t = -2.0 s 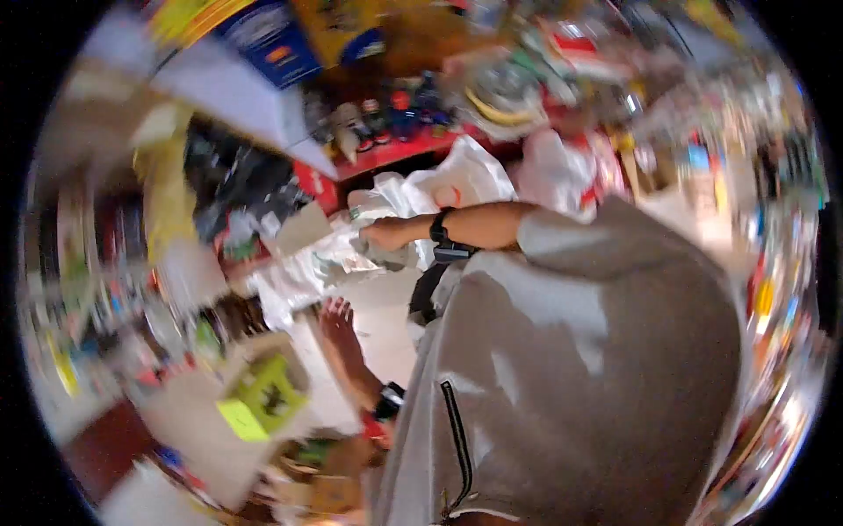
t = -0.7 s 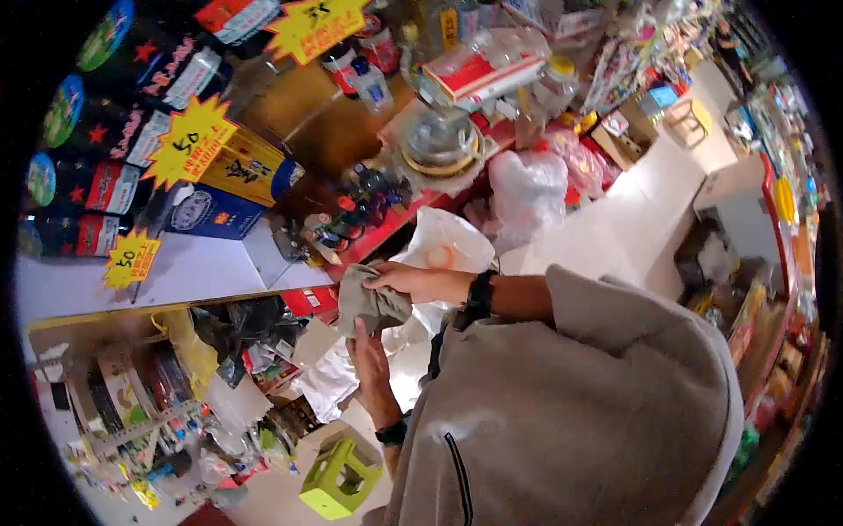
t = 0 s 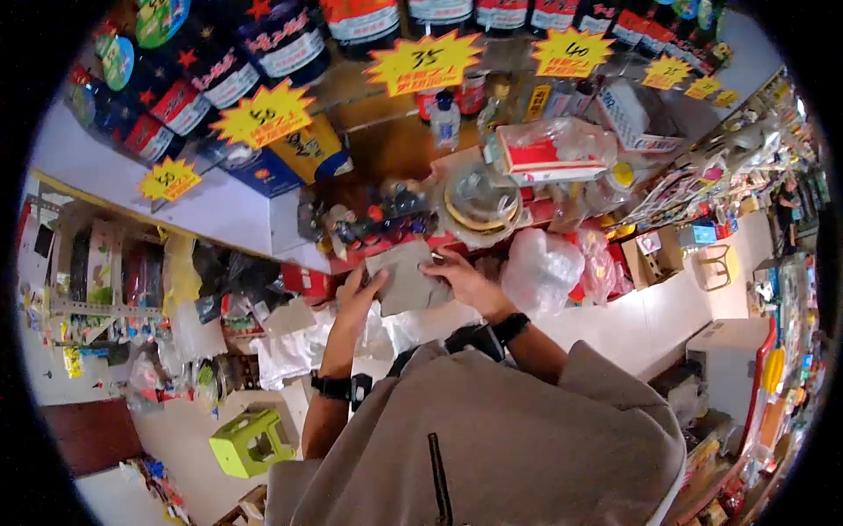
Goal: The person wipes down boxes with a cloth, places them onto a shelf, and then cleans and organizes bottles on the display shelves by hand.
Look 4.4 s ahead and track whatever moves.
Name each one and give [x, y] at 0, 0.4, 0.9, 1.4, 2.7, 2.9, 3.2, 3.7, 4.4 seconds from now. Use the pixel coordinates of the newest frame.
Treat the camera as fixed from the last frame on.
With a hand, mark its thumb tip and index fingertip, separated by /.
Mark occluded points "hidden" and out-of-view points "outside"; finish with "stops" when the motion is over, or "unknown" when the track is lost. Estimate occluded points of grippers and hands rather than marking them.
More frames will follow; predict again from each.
grey cloth: [407, 277] [432, 278] [428, 302] [422, 287] [440, 194] stops
blue bottle with red cap and green neck tag: [125, 121] [125, 121] [125, 121] [125, 121] [125, 121] [125, 121] [125, 121] [125, 121] [116, 104]
left hand: [390, 275]/[385, 260] [421, 295]/[418, 276] [405, 303]/[401, 291] [400, 299]/[399, 281] [361, 296]/[362, 288] [313, 284]/[310, 272] [227, 268]/[198, 245] [224, 240]/[189, 209] [123, 153]/[93, 164]
right hand: [429, 280]/[423, 252] [443, 282]/[434, 250] [454, 293]/[451, 283] [453, 273]/[452, 255] [432, 221]/[428, 194] [382, 234]/[382, 218] [268, 249]/[254, 233] [109, 198]/[100, 166] unknown

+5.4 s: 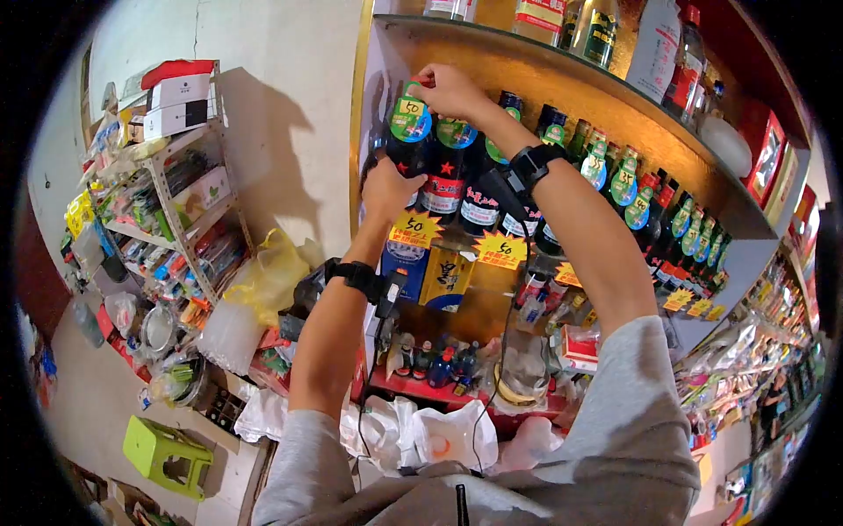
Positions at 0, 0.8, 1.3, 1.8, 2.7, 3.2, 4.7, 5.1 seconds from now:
blue bottle with red cap and green neck tag: [410, 135] [406, 131] [380, 224] [391, 329] [412, 285] [409, 286] [401, 289] [393, 284]
left hand: [429, 180]/[387, 156] [428, 168]/[384, 138] [415, 269]/[388, 232] [413, 362]/[384, 334] [423, 315]/[399, 293] [421, 311]/[397, 289] [418, 337]/[397, 323] [404, 320]/[389, 319]
right hand: [406, 93]/[422, 87] [403, 95]/[414, 65] [363, 190]/[368, 149] [388, 321]/[395, 286] [414, 296]/[427, 289] [408, 304]/[424, 283] [398, 300]/[421, 284] [393, 291]/[408, 271]

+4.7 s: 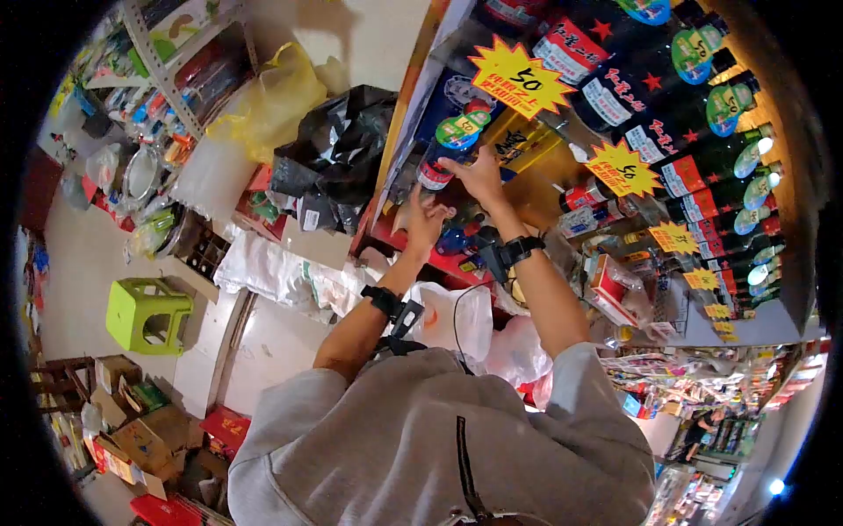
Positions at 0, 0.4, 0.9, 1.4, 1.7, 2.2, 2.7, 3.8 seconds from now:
blue bottle with red cap and green neck tag: [449, 147] [440, 139] [437, 123] stops
blue bottle with red cap, no tag: [511, 12] [511, 12] [511, 12] [511, 12] [511, 12] [511, 12] outside outside
left hand: [450, 210]/[426, 183] [438, 185]/[417, 175] [435, 171]/[416, 155] [430, 173]/[414, 155] [423, 177]/[411, 159] [461, 183]/[471, 185] outside outside
right hand: [442, 161]/[475, 147] [437, 147]/[463, 125] [433, 135]/[463, 110] [432, 131]/[473, 111] [447, 143]/[477, 130] [468, 162]/[475, 150] [549, 195]/[542, 175] [618, 136]/[611, 118]

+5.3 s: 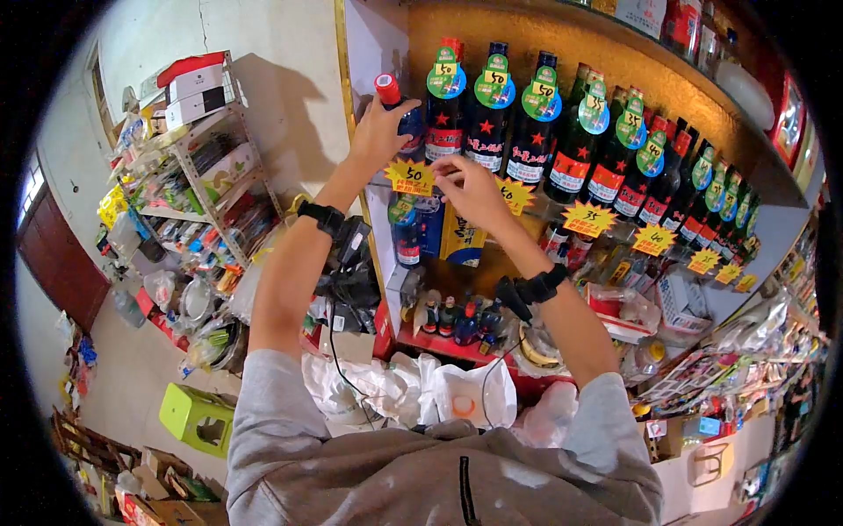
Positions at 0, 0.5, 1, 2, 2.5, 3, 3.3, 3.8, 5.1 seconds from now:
blue bottle with red cap, no tag: [403, 122] [372, 122] [375, 302] [418, 262] [414, 260] [412, 258] [408, 256] [402, 251] [400, 255]
left hand: [410, 137]/[421, 101] [386, 155]/[400, 114] [396, 320]/[413, 297] [413, 297]/[404, 290] [411, 295]/[405, 290] [401, 291]/[404, 290] [399, 291]/[403, 289] [397, 291]/[405, 289] [447, 125]/[422, 102]
right hand: [442, 180]/[440, 169] [407, 158]/[417, 108] [393, 325]/[394, 268] [400, 279]/[422, 250] [399, 277]/[416, 247] [401, 276]/[417, 256] [396, 273]/[416, 257] [393, 273]/[411, 259] [479, 211]/[481, 185]

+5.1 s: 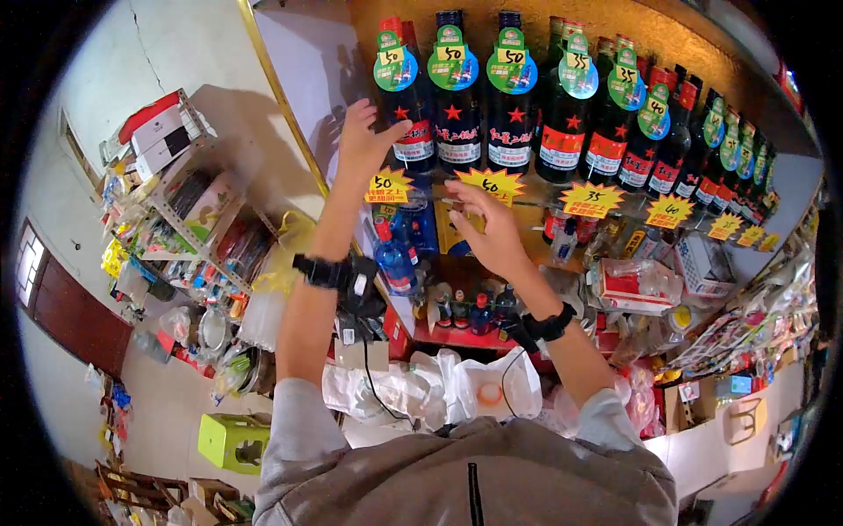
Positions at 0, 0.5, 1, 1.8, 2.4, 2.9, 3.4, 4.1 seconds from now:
blue bottle with red cap and green neck tag: [404, 105] [400, 103] [353, 112] [443, 308] [444, 246] [440, 239] [433, 238] [432, 236]
left hand: [406, 121]/[374, 101] [431, 126]/[412, 108] [403, 142]/[355, 108] [457, 334]/[434, 304] [457, 271]/[428, 243] [452, 285]/[436, 268] [454, 286]/[434, 270] [448, 279]/[437, 268]
right hand: [458, 216]/[455, 185] [429, 200]/[434, 164] [422, 202]/[446, 143] [446, 339]/[465, 302] [448, 278]/[465, 239] [433, 259]/[454, 253] [437, 260]/[446, 240] [438, 256]/[455, 239]

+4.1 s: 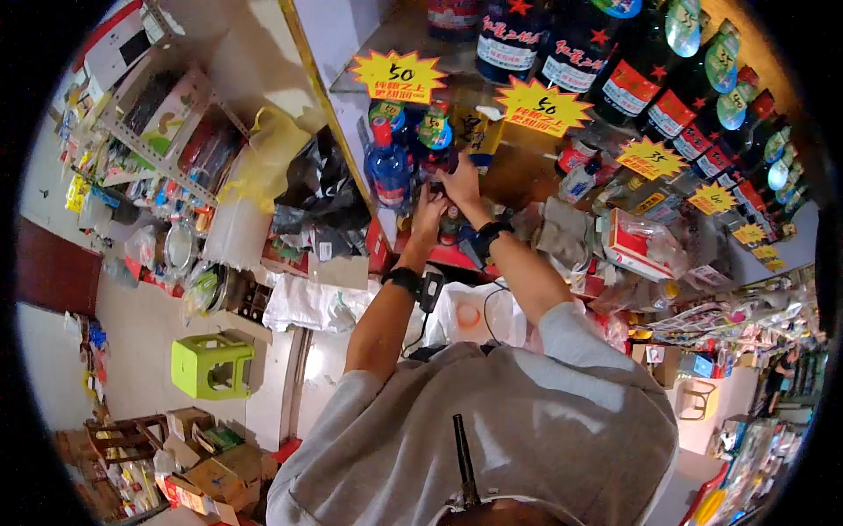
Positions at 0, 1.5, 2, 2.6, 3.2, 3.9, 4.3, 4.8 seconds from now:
blue bottle with red cap, no tag: [452, 16] outside outside outside [394, 260] [461, 174] [445, 171] [439, 171]
left hand: [449, 197]/[434, 181] outside outside outside [433, 321]/[462, 285] [463, 220]/[461, 188] [438, 218]/[423, 189] [441, 223]/[419, 189]
right hand: [440, 169]/[462, 152] [521, 175]/[515, 159] [526, 204]/[518, 194] [488, 184]/[522, 129] [423, 322]/[448, 251] [453, 201]/[471, 173] [429, 204]/[455, 172] [426, 201]/[444, 174]

